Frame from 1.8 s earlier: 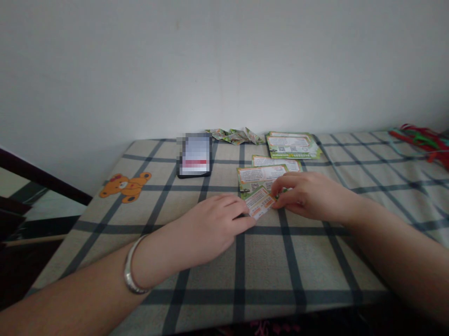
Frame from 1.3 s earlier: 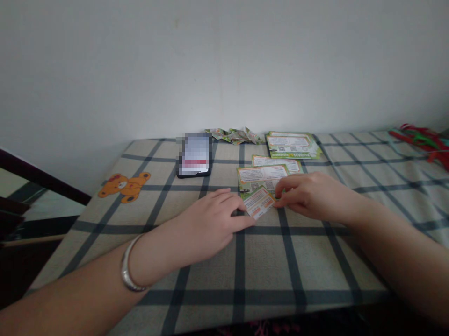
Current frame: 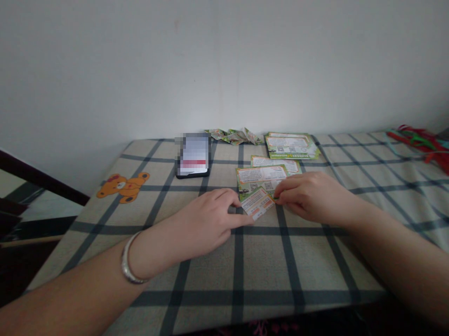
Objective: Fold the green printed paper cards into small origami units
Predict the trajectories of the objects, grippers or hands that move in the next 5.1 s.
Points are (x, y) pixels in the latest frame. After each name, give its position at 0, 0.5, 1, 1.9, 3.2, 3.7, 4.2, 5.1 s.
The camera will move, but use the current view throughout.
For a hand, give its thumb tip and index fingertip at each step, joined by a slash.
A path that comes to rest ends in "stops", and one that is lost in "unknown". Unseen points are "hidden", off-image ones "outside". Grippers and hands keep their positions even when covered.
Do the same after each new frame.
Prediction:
folded green printed paper card: (257, 203) (256, 205) (254, 203) (250, 191) (248, 200) stops
left hand: (228, 222)/(252, 222) (231, 208)/(242, 212) (228, 204)/(239, 201) (236, 203)/(248, 195) (236, 207)/(242, 208) (242, 216)/(248, 214) (240, 217)/(251, 219) (241, 218)/(254, 216)
right hand: (286, 199)/(283, 209) (261, 213)/(250, 189) (261, 213)/(249, 188) (269, 200)/(266, 201) (268, 214)/(257, 217) (264, 206)/(257, 210) (258, 201)/(252, 202) (256, 199)/(254, 199)

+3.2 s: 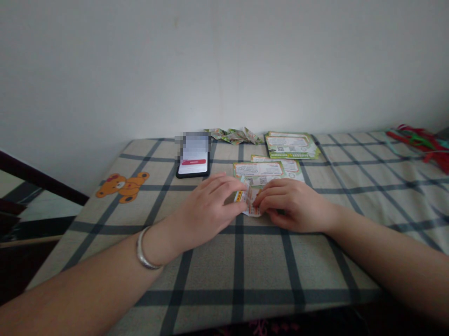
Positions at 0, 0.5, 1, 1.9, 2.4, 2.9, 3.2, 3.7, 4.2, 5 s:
left hand: (237, 207)/(243, 207) (242, 215)/(249, 214) (241, 217)/(251, 218) (241, 217)/(254, 215) (241, 218)/(256, 214) (240, 219)/(255, 215) (240, 218)/(255, 213) (238, 218)/(253, 213) (241, 217)/(253, 208) (243, 226)/(252, 210)
right hand: (268, 213)/(257, 216) (265, 206)/(257, 209) (259, 201)/(253, 202) (257, 198)/(254, 198) (260, 206)/(257, 202) (260, 205)/(257, 198) (260, 205)/(258, 202) (256, 204)/(252, 200) (256, 202)/(253, 200) (259, 210)/(257, 210)

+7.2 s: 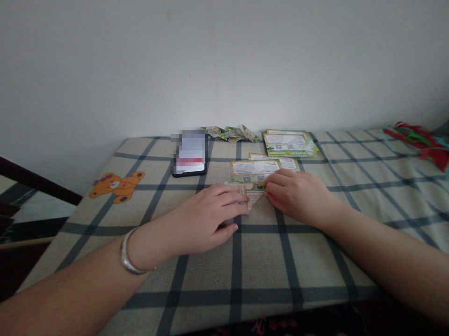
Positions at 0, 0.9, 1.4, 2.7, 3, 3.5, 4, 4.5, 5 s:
left hand: (236, 225)/(251, 213) (238, 218)/(251, 206) (240, 212)/(236, 209) (235, 206)/(235, 209) (228, 205)/(235, 207) (224, 197)/(229, 194) (225, 197)/(236, 177) (231, 206)/(245, 201) (233, 212)/(245, 204)
right hand: (270, 192)/(275, 197) (267, 190)/(271, 194) (259, 205)/(262, 204) (252, 210)/(251, 204) (261, 200)/(251, 194) (264, 192)/(262, 191) (257, 191)/(258, 184) (257, 188)/(255, 180) (261, 196)/(252, 179)

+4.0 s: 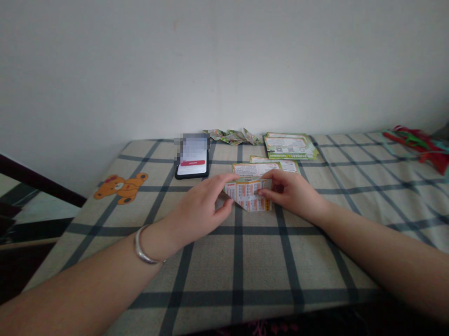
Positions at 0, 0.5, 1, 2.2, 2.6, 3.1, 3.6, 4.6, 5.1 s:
left hand: (229, 199)/(239, 179) (234, 207)/(247, 203) (235, 213)/(247, 206) (230, 209)/(248, 207) (230, 209)/(250, 208) (234, 212)/(247, 212) stops
right hand: (258, 193)/(259, 186) (259, 191)/(257, 183) (262, 197)/(254, 181) (269, 206)/(258, 205) (265, 204)/(259, 206) (252, 195)/(253, 197) (252, 194)/(256, 196) (254, 190)/(250, 193) (253, 190)/(249, 195)

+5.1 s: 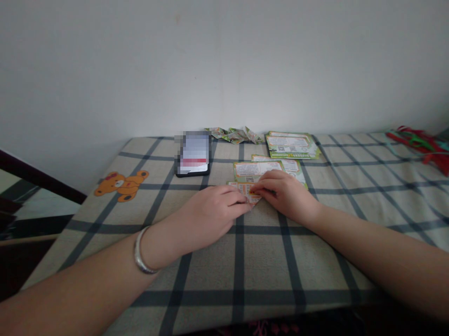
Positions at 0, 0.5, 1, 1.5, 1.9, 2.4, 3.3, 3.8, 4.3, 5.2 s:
right hand: (256, 190)/(252, 194) (256, 190)/(252, 196) (259, 189)/(254, 190) (263, 196)/(256, 196) (264, 196)/(256, 196) (267, 202)/(257, 201) (262, 206)/(259, 204) (267, 200)/(260, 201) (271, 199)/(272, 201) (277, 193)/(276, 198)

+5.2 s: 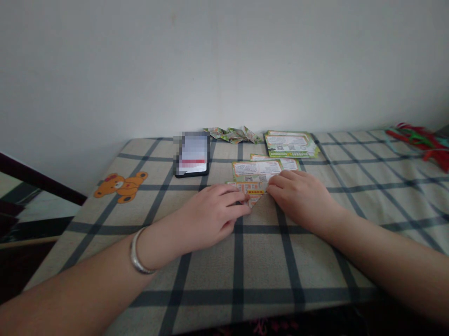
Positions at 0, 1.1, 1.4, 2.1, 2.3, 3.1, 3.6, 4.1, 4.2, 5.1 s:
folded green printed paper card: (250, 192) (250, 192) (252, 191) (247, 206) (248, 204) (245, 201) stops
left hand: (236, 216)/(252, 212) (235, 217)/(250, 213) (233, 206)/(243, 198) (238, 212)/(245, 198) (240, 217)/(245, 199) (239, 216)/(246, 199) (240, 216)/(243, 205) (239, 213)/(241, 208) (238, 211)/(238, 209) (240, 215)/(232, 210)
right hand: (274, 193)/(274, 198) (263, 196)/(257, 185) (267, 194)/(261, 189) (260, 209)/(251, 200) (258, 208)/(250, 195) (252, 209)/(252, 208) (251, 215)/(257, 215) (253, 216)/(252, 212) (251, 215)/(252, 211) (253, 208)/(255, 210)

